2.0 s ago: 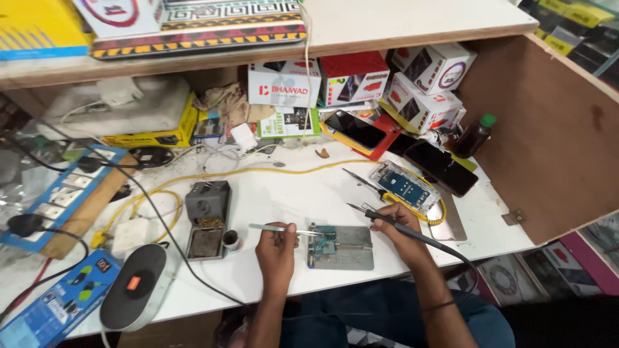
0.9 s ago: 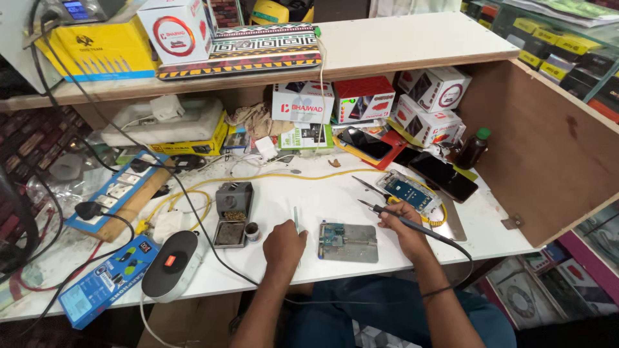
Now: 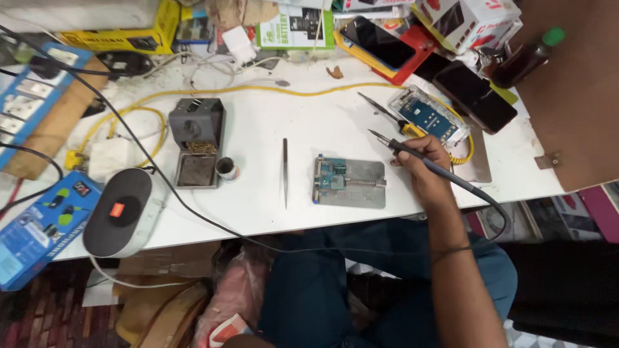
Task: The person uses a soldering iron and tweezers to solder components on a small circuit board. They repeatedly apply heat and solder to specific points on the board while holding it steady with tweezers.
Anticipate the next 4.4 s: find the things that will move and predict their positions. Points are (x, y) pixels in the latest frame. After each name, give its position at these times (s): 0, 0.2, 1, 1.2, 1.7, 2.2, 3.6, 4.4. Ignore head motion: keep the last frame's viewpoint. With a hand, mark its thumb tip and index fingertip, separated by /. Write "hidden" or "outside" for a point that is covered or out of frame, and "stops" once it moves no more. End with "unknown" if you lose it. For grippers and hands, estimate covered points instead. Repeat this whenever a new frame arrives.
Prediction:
grey-handled soldering iron: (418, 158) (421, 148) (418, 138) (418, 136) (422, 138) (421, 143) (398, 155) (397, 153)
metal tweezers: (285, 172) (285, 172) (285, 172) (285, 172) (285, 172) (289, 145) (301, 134) (302, 134)
left hand: (348, 307)/(359, 284) (336, 312)/(349, 285) (334, 306)/(345, 277) (335, 290)/(348, 261) (328, 221)/(327, 183) (292, 155)/(280, 157) (319, 135)/(311, 137) (321, 134)/(312, 135)
right hand: (403, 156)/(408, 148) (404, 146)/(409, 138) (404, 136)/(412, 128) (406, 139)/(413, 130) (407, 139)/(413, 132) (409, 140)/(412, 133) (379, 159)/(383, 150) (376, 157)/(376, 147)

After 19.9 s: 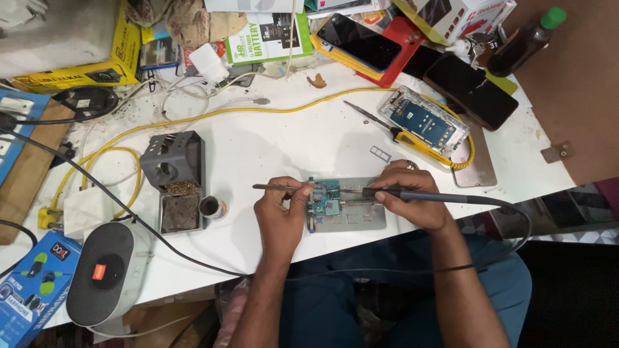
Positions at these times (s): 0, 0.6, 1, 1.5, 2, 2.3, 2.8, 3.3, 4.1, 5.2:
metal tweezers: (290, 188) (290, 188) (290, 188) (290, 188) (288, 188) (285, 188) (276, 185) (275, 185) (272, 187) (274, 192)
left hand: (308, 186)/(301, 184) (309, 185)/(300, 184) (310, 186)/(301, 184) (310, 185)/(299, 184) (309, 185)/(299, 184) (306, 184)/(296, 184) (295, 180)/(286, 181) (294, 179)/(286, 180) (293, 180)/(285, 181) (298, 184)/(287, 183)

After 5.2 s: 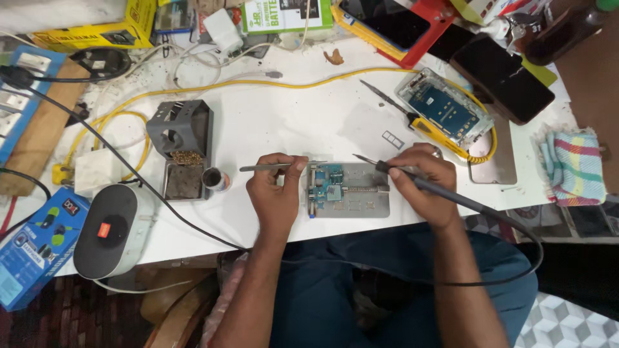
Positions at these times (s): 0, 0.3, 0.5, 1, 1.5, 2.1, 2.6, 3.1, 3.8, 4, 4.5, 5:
grey-handled soldering iron: (410, 178) (421, 165) (424, 166) (419, 175) (418, 176) (412, 181) (403, 182) (400, 184) (401, 183) (397, 183) stops
metal tweezers: (278, 166) (278, 181) (277, 192) (288, 200) (284, 197) (280, 181) (290, 181) stops
left hand: (302, 160)/(292, 159) (302, 178)/(296, 177) (299, 189)/(290, 186) (308, 197)/(302, 196) (302, 191)/(293, 192) (304, 179)/(294, 177) (312, 177)/(304, 177) stops
right hand: (391, 173)/(390, 165) (406, 162)/(404, 154) (404, 165)/(402, 154) (394, 177)/(398, 162) (394, 178)/(397, 162) (387, 184)/(389, 173) (380, 187)/(380, 175) (377, 190)/(376, 178) (376, 191)/(375, 176) stops

